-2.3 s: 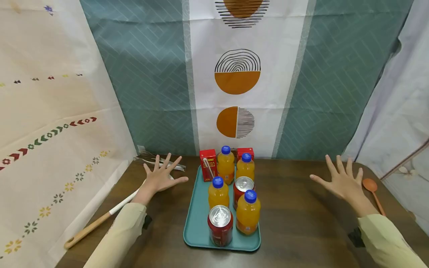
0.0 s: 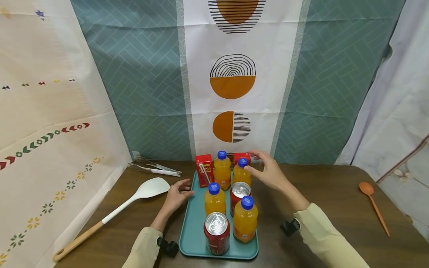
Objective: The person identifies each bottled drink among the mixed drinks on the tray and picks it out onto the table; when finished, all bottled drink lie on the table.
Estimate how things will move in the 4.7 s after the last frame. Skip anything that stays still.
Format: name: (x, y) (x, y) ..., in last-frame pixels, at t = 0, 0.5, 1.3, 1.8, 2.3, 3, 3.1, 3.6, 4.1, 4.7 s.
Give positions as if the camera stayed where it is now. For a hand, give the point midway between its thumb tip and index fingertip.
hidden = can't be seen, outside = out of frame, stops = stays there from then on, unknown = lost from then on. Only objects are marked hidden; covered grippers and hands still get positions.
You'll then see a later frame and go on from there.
orange soda bottle with blue cap: (223, 171) (223, 171) (223, 171) (223, 171) (223, 172) (224, 170) (224, 169) (223, 163) (224, 151) (229, 133)
right hand: (244, 160) (229, 150) (219, 154) (218, 157) (218, 158) (220, 158) (220, 156) (219, 148) (220, 135) (226, 112)

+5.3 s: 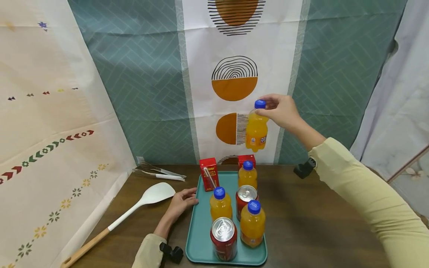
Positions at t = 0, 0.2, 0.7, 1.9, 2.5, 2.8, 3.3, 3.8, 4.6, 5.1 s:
orange soda bottle with blue cap: (257, 128) (273, 127) (298, 136) (331, 167) stops
right hand: (256, 105) (272, 105) (300, 115) (338, 150) (335, 150) (335, 149) (338, 145) (337, 135) (289, 147) (264, 161)

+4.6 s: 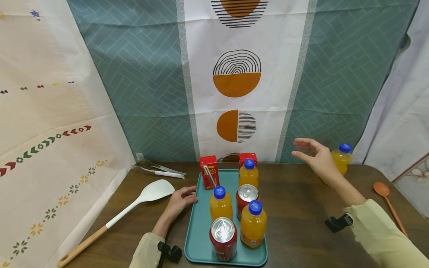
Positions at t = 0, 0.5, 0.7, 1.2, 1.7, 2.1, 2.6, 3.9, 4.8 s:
orange soda bottle with blue cap: (249, 178) (249, 178) (249, 178) (249, 178) (249, 179) (249, 178) (249, 178) (253, 169) (289, 150)
right hand: (292, 146) (266, 160) (258, 165) (248, 167) (247, 166) (246, 167) (247, 166) (252, 150) (294, 128)

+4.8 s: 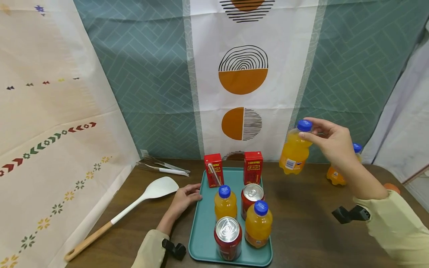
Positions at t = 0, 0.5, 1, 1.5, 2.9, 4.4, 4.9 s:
orange soda bottle with blue cap: (296, 149) (313, 151) (318, 158) (316, 163) stops
right hand: (302, 127) (319, 130) (325, 138) (323, 144) (325, 147) (330, 147) (319, 151)

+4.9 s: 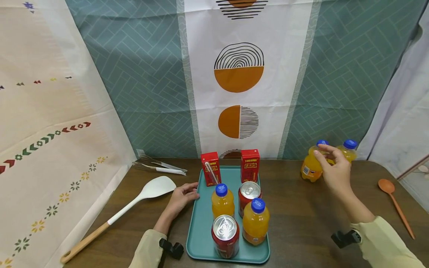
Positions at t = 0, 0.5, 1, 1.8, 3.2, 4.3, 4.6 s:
right hand: (315, 148) (286, 159) (261, 179) (258, 202) (254, 206) (251, 208) (250, 209)

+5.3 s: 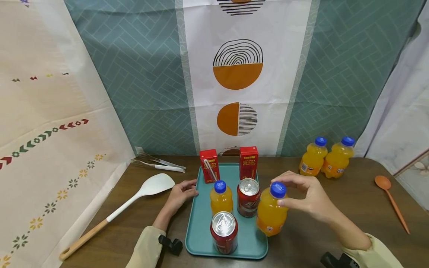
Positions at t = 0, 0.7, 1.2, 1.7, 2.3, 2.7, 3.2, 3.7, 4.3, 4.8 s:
orange soda bottle with blue cap: (272, 210) (307, 191) (320, 183) (338, 178) (347, 177) (354, 177) stops
right hand: (273, 192) (312, 172) (328, 165) (347, 161) (356, 158) (364, 160) (364, 159) (371, 147) (335, 148) (283, 161)

